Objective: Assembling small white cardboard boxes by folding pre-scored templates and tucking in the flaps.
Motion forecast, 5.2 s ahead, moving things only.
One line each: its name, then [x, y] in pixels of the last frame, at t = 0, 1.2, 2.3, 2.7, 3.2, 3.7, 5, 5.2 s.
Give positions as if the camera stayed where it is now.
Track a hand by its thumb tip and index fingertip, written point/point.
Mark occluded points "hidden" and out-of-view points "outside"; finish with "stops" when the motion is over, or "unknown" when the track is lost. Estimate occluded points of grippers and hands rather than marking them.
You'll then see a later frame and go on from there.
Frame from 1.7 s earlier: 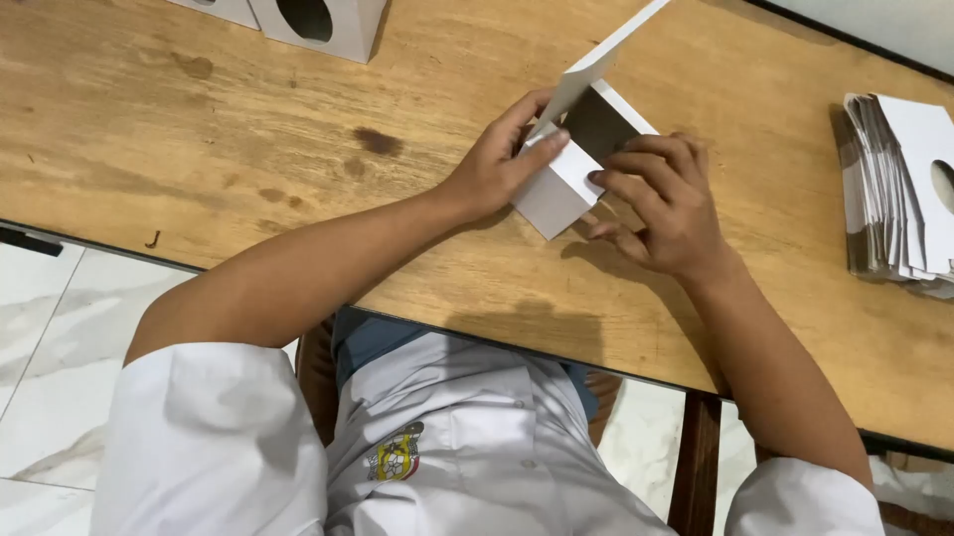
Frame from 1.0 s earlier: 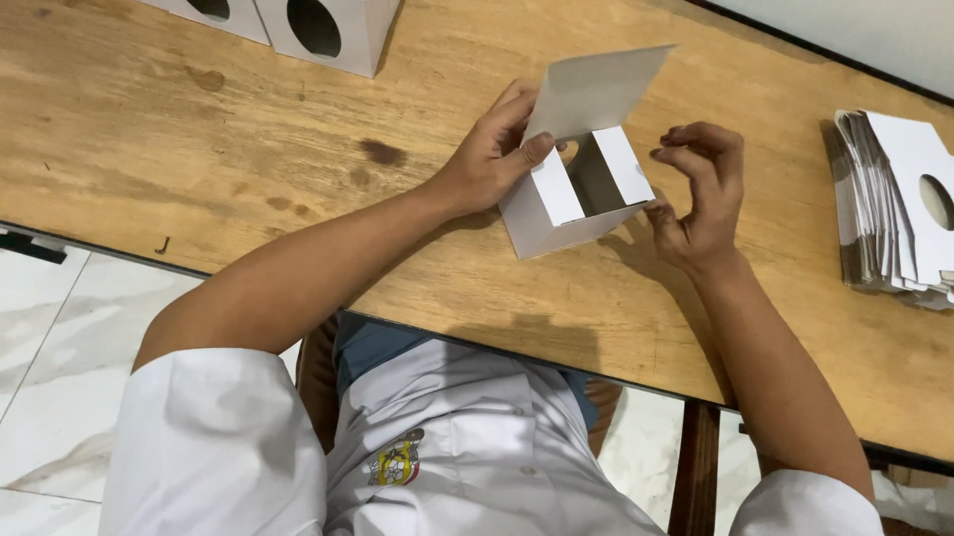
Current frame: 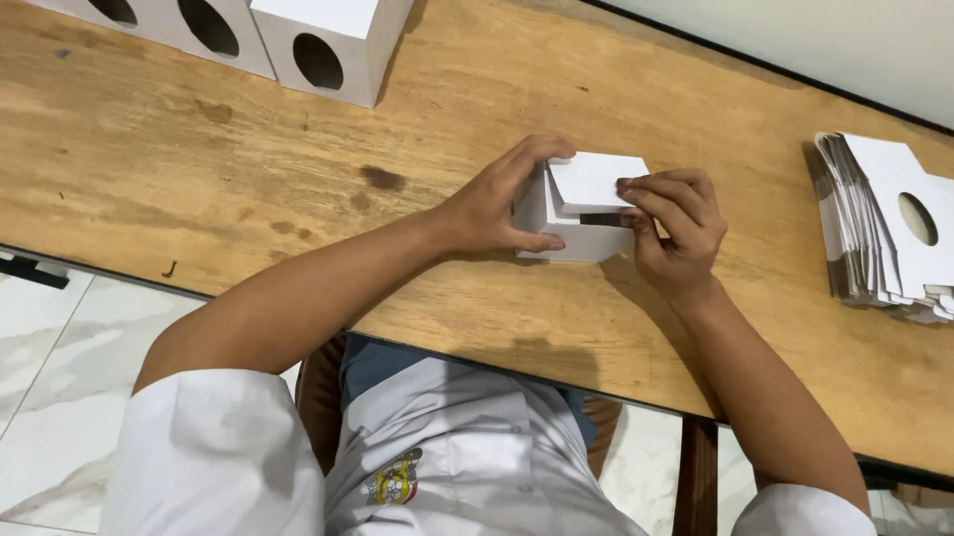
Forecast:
white cardboard box with oval window: [584, 205] [584, 185] [575, 187] [581, 186] [583, 187] [582, 182] outside outside
left hand: [563, 249]/[574, 158] [570, 212]/[572, 175] [558, 189]/[563, 173] [565, 196]/[568, 188] [576, 207]/[572, 198] [570, 201]/[567, 191] outside [292, 34]/[279, 60]
right hand: [622, 211]/[618, 194] [640, 209]/[620, 184] [596, 222]/[609, 188] [600, 211]/[600, 194] [601, 205]/[602, 208] [608, 204]/[613, 200] outside outside

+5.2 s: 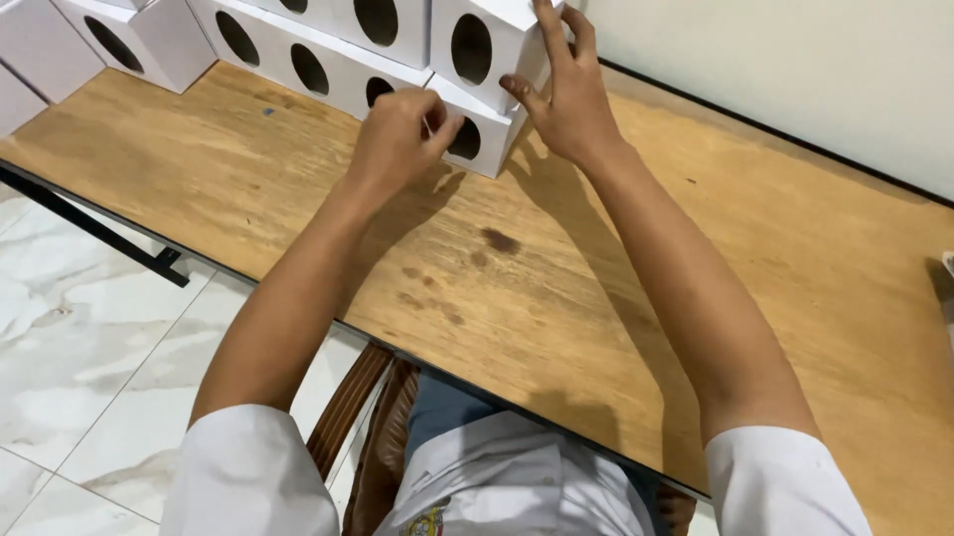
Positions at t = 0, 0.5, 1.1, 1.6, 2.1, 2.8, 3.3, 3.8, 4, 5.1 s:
white cardboard box template with oval window: outside outside outside outside outside outside outside outside outside [783, 285]
left hand: [459, 118]/[443, 136] [470, 156]/[458, 129] [471, 159]/[458, 129] [475, 160]/[459, 129] [475, 160]/[458, 129] [491, 151]/[474, 176] [783, 365]/[805, 336] [853, 405]/[869, 380] [817, 365]/[830, 331] [668, 313]/[643, 297]
right hand: [505, 75]/[537, 1] [515, 69]/[543, 10] [518, 73]/[544, 16] [500, 85]/[535, 16] [484, 132]/[517, 80] [574, 215]/[593, 152] [847, 333]/[876, 306] outside outside [747, 317]/[769, 294]

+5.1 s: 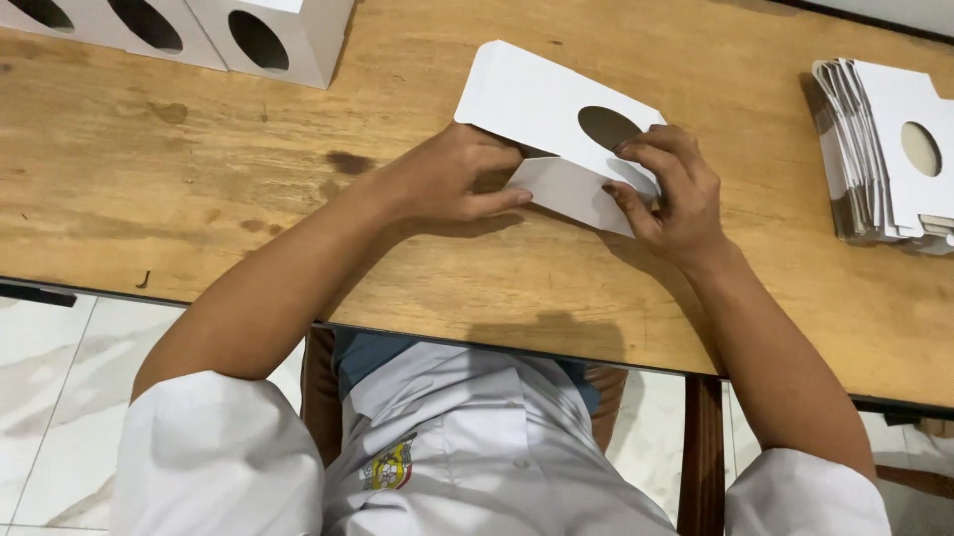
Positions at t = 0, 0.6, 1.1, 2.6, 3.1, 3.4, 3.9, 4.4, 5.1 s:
white cardboard box template with oval window: [574, 137] [559, 143] [561, 143] [599, 126] [578, 140] [584, 143] [593, 140] [605, 128] [594, 123]
left hand: [526, 200]/[500, 189] [529, 209]/[539, 153] [533, 211]/[538, 160] [553, 195]/[557, 99] [542, 241]/[565, 115] [536, 205]/[565, 115] [554, 237]/[582, 161] [559, 202]/[569, 157] [552, 166]/[539, 107]
right hand: [609, 183]/[624, 153] [576, 212]/[577, 154] [570, 224]/[576, 155] [680, 128]/[694, 90] [682, 182]/[635, 120] [605, 210]/[614, 138] [597, 201]/[620, 128] [610, 173]/[648, 108] [613, 161]/[618, 126]

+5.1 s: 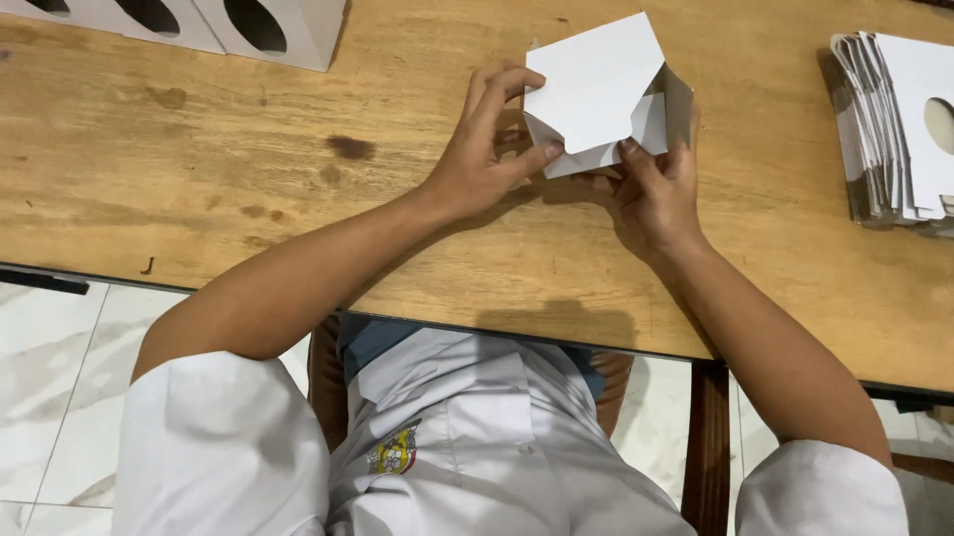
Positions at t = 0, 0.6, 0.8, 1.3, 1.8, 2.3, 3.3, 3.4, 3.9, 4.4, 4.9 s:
white cardboard box template with oval window: [599, 101] [597, 111] [587, 109] [562, 124] [550, 133] [592, 129] [598, 110] [599, 113] [564, 124] [571, 118] [565, 114]
left hand: [557, 148]/[543, 87] [559, 177]/[567, 136] [550, 156]/[551, 116] [535, 130]/[530, 100] [527, 133]/[529, 109] [556, 169]/[557, 114] [566, 167]/[548, 111] [575, 181]/[556, 128] [586, 223]/[579, 167] [546, 150]/[530, 98] [556, 169]/[553, 121]
right hand: [620, 142]/[626, 106] [661, 122]/[651, 124] [643, 132]/[649, 136] [569, 215]/[579, 151] [554, 202]/[564, 150] [627, 144]/[625, 110] [621, 153]/[695, 76] [630, 152]/[697, 84] [614, 146]/[650, 133] [627, 198]/[634, 137] [596, 161]/[635, 133]

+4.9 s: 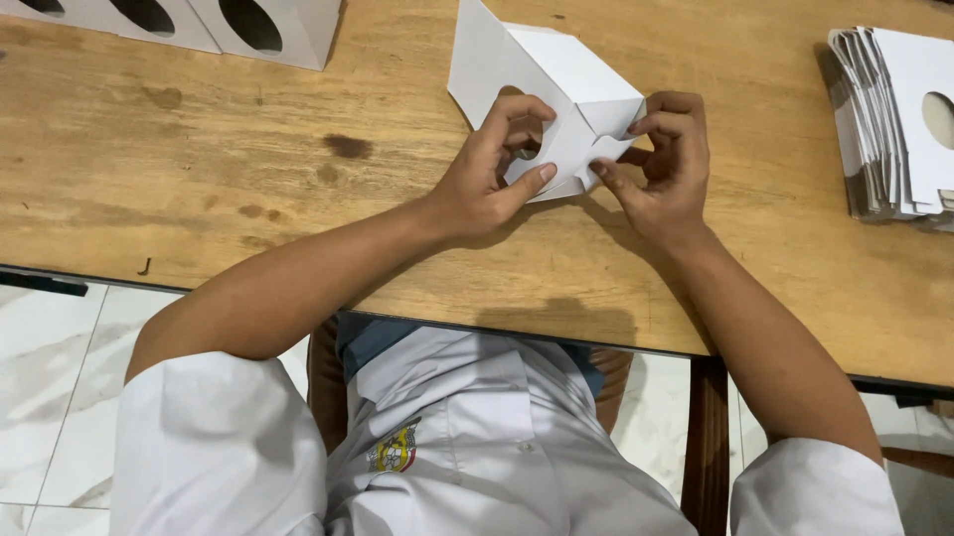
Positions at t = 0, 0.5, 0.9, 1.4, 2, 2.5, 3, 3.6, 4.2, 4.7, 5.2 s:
white cardboard box template with oval window: [563, 112] [565, 97] [559, 99] [575, 99] [569, 90] [581, 99] [574, 132] [575, 126] [577, 117] [559, 140] [546, 171]
left hand: [555, 167]/[551, 118] [552, 174]/[551, 133] [560, 189]/[555, 148] [562, 188]/[555, 150] [565, 178]/[545, 140] [555, 191]/[556, 181] [571, 194]/[551, 173] [566, 204]/[557, 188] [564, 201]/[552, 185] [512, 110]/[534, 71] [504, 109]/[526, 117]
right hand: [594, 158]/[634, 130] [581, 162]/[612, 144] [602, 143]/[635, 131] [598, 162]/[641, 142] [601, 146]/[601, 131] [666, 151]/[692, 65] [590, 184]/[626, 114] [604, 168]/[601, 133] [595, 174]/[596, 178] [626, 152]/[627, 113] [618, 199]/[605, 154]

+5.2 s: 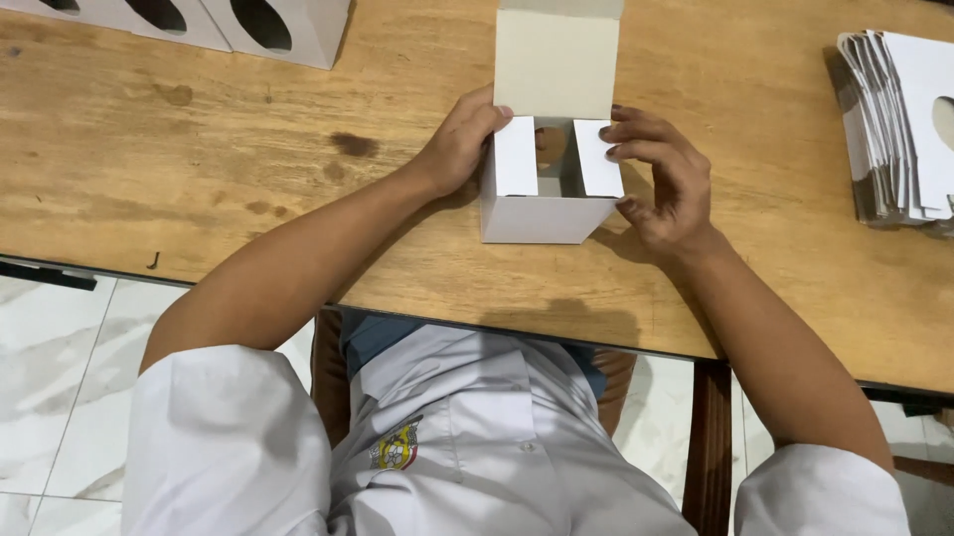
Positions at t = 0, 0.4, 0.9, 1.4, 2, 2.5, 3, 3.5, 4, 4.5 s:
white cardboard box template with oval window: [552, 171] [554, 158] [555, 138] [558, 137] [562, 138] [540, 146] [556, 146] [575, 162] stops
left hand: [511, 109]/[532, 117] [512, 85]/[500, 93] [584, 189]/[561, 162] [582, 187]/[566, 174] [577, 190]/[568, 160] [510, 141]/[490, 105] [555, 156]/[540, 99] [558, 197]/[553, 91] [559, 205]/[553, 100] [538, 161]/[574, 132]
right hand: [623, 199]/[611, 155] [599, 211]/[604, 154] [598, 163]/[595, 164] [607, 161]/[597, 166] [648, 138]/[725, 97] [620, 159]/[600, 158] [587, 200]/[598, 148] [592, 193]/[589, 148] [604, 192]/[584, 161] [606, 193]/[580, 171]

